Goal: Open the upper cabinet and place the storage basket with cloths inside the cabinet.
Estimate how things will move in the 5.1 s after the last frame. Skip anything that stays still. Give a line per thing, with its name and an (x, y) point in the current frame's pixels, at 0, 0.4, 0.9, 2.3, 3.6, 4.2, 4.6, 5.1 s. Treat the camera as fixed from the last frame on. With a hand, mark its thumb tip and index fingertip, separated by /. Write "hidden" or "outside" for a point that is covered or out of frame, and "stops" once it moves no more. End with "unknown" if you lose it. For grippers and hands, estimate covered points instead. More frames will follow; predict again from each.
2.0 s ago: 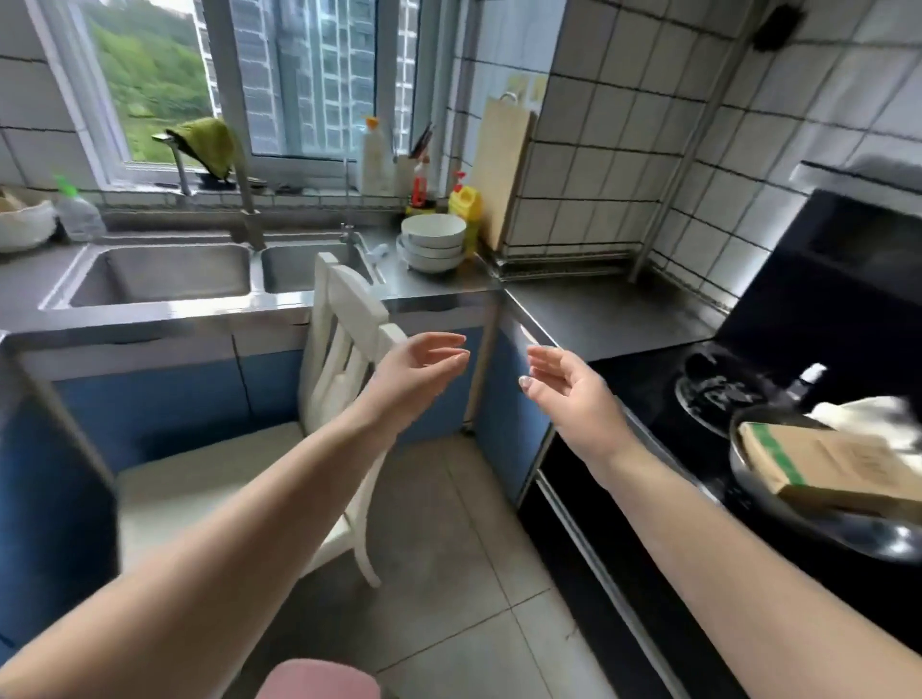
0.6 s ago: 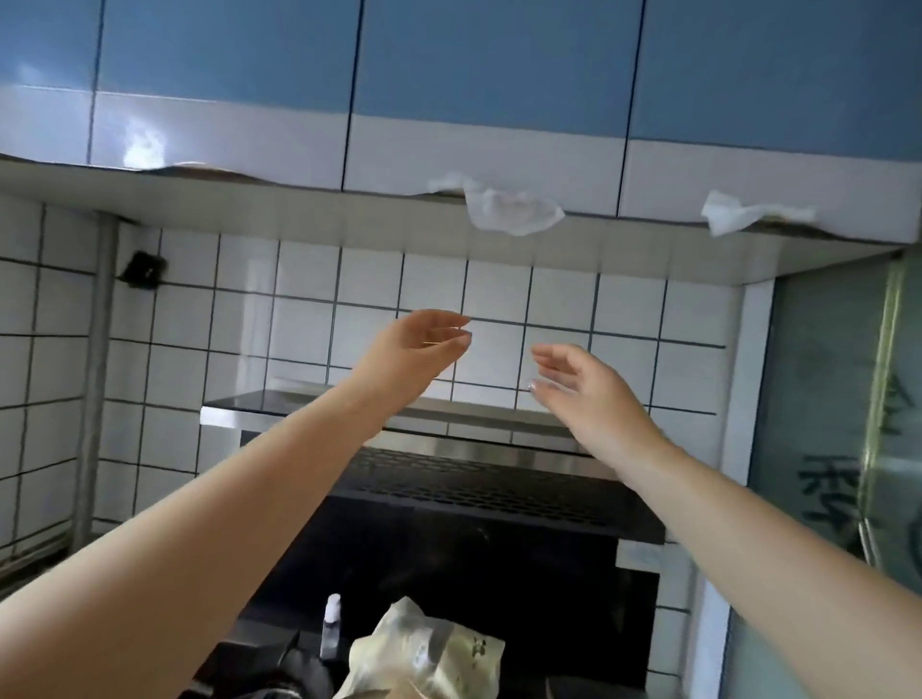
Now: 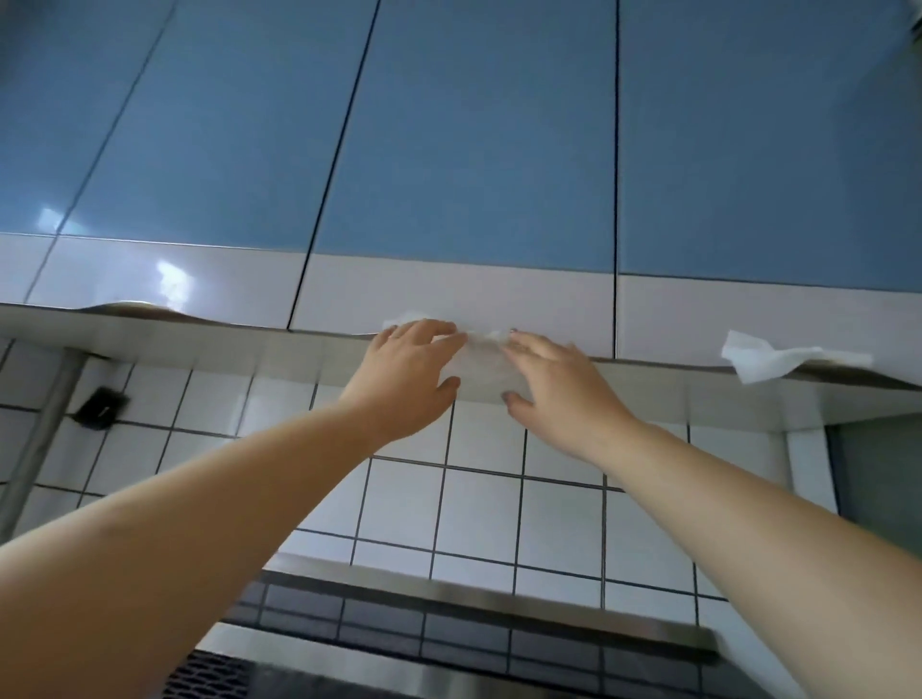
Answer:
blue cabinet door: (475, 151) (479, 158) (482, 139) outside hidden hidden hidden hidden
left hand: (457, 371)/(467, 324) (467, 344)/(476, 318) (463, 313)/(457, 305) (111, 219)/(119, 208) unknown
right hand: (502, 387)/(496, 336) (495, 380)/(490, 347) (488, 395)/(470, 366) (33, 278)/(94, 198) unknown

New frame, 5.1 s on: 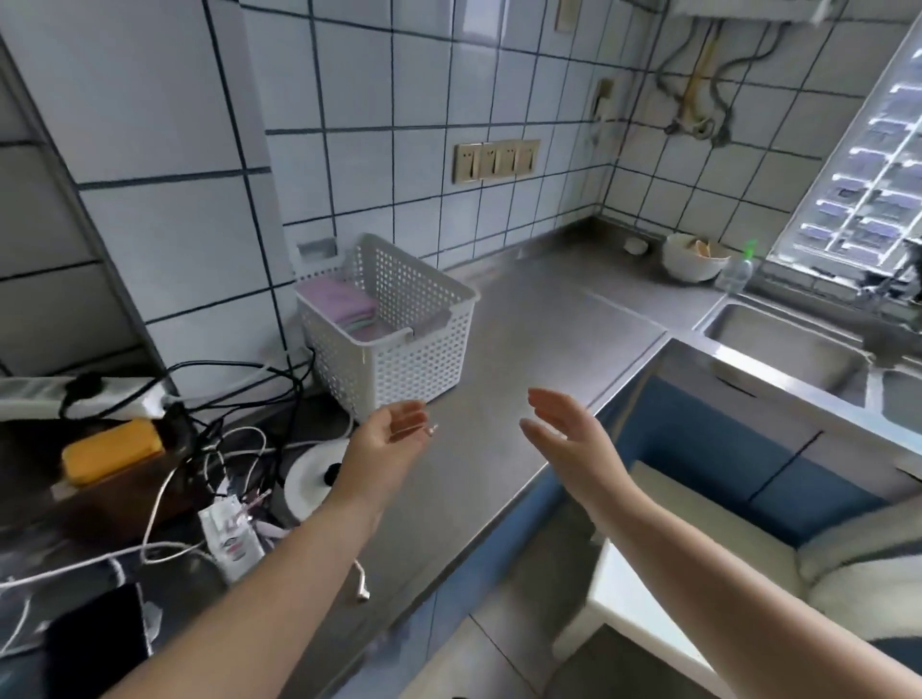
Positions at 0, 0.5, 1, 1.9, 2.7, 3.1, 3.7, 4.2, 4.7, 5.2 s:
white perforated storage basket with cloths: (386, 331) (386, 331) (387, 323) (448, 331) (746, 609) outside hidden hidden hidden hidden
left hand: (432, 428)/(427, 407) (379, 333)/(345, 322) (373, 332)/(353, 310) (408, 357)/(381, 317) (643, 630)/(659, 555) unknown
right hand: (517, 421)/(525, 387) (481, 316)/(478, 297) (464, 302)/(456, 293) (530, 329)/(518, 303) outside unknown

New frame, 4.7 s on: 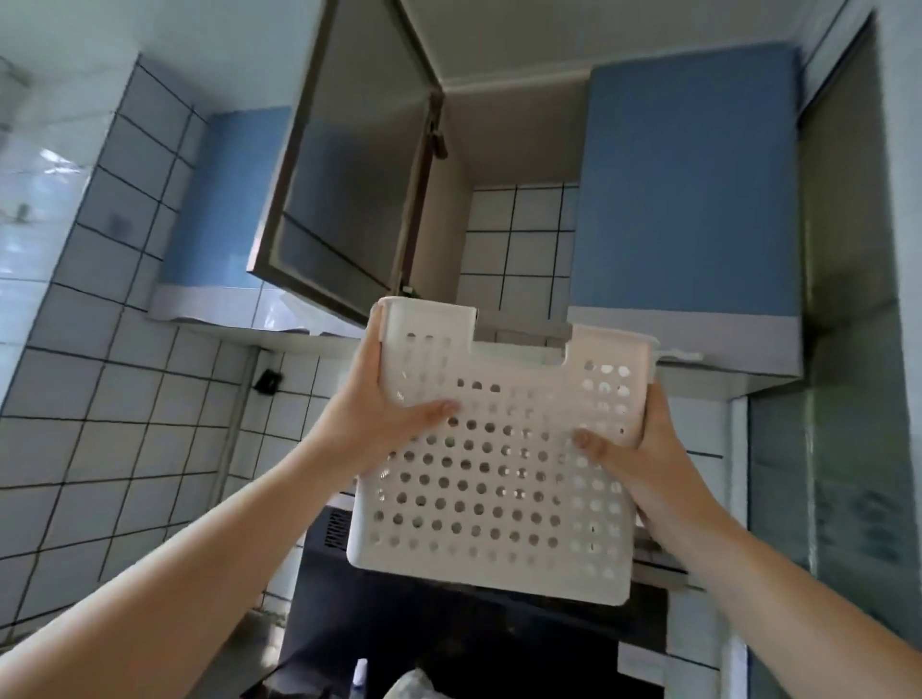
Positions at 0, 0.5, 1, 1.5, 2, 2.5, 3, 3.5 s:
white perforated storage basket with cloths: (501, 450) (509, 265) (512, 240) (493, 271) (488, 287) (481, 294) (470, 297) (461, 299)
left hand: (456, 407)/(398, 296) (471, 221)/(443, 149) (483, 198)/(457, 134) (466, 240)/(443, 189) (462, 264)/(439, 228) (457, 278)/(434, 248) (453, 332)/(438, 304) (446, 343)/(440, 310)
right hand: (567, 432)/(610, 361) (565, 253)/(616, 186) (558, 222)/(597, 165) (525, 259)/(558, 211) (514, 273)/(539, 240) (509, 295)/(536, 268) (483, 329)/(493, 299) (480, 333)/(485, 304)

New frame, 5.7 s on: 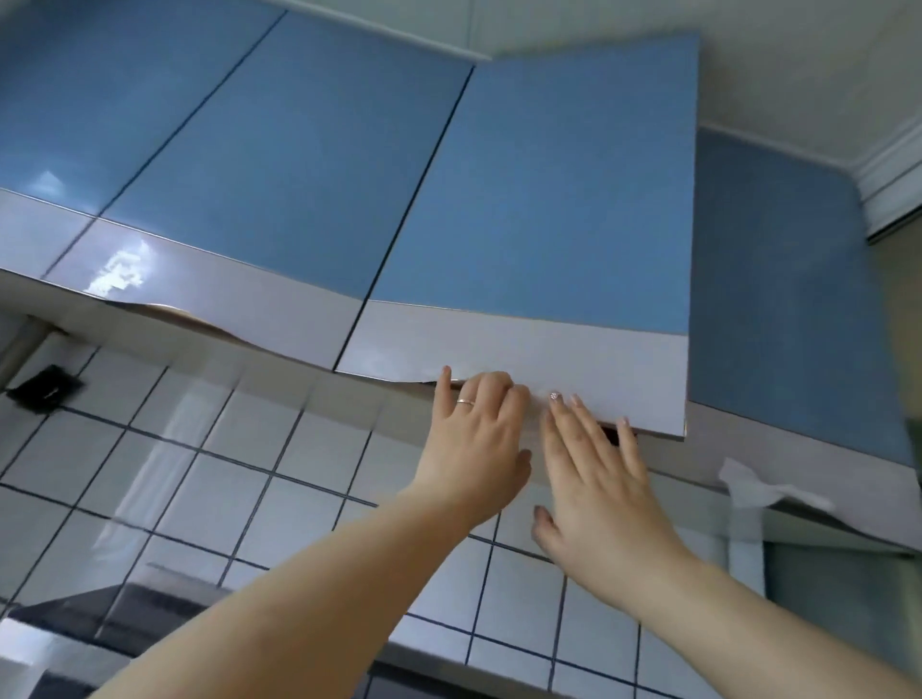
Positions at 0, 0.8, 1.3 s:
blue cabinet door: (550, 231) (516, 274) (518, 282)
left hand: (510, 453)/(507, 390) (494, 483)/(506, 417) (496, 477)/(509, 416)
right hand: (537, 506)/(546, 411) (531, 496)/(541, 428) (535, 494)/(530, 434)

